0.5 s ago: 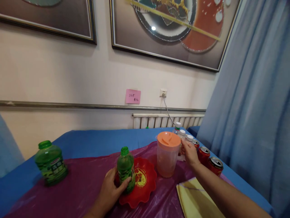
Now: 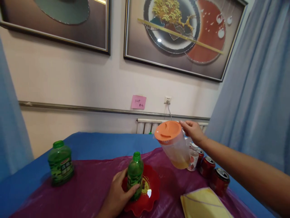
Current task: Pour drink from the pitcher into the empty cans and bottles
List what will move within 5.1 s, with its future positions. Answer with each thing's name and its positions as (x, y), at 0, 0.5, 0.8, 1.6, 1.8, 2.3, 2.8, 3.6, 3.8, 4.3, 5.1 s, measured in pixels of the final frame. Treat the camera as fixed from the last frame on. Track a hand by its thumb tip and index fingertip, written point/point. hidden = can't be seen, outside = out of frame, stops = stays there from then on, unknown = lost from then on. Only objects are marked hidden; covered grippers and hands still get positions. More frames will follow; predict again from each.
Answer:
clear pitcher with orange lid: (173, 144) (164, 140) (163, 140) (160, 139) (159, 139) (160, 140) (159, 140) (159, 140) (159, 140) (159, 138) (159, 137)
left hand: (135, 183)/(131, 167) (135, 182)/(131, 166) (136, 183)/(132, 167) (137, 186)/(132, 168) (137, 186)/(132, 169) (137, 186)/(132, 169) stops
right hand: (179, 121)/(187, 130) (162, 119)/(173, 123) (158, 120)/(170, 123) (154, 122)/(167, 123) (153, 123)/(166, 124) (153, 123)/(166, 123) (152, 124)/(165, 123) (151, 124)/(165, 122) (151, 124)/(165, 122) (151, 123)/(166, 121) (151, 121)/(166, 120)

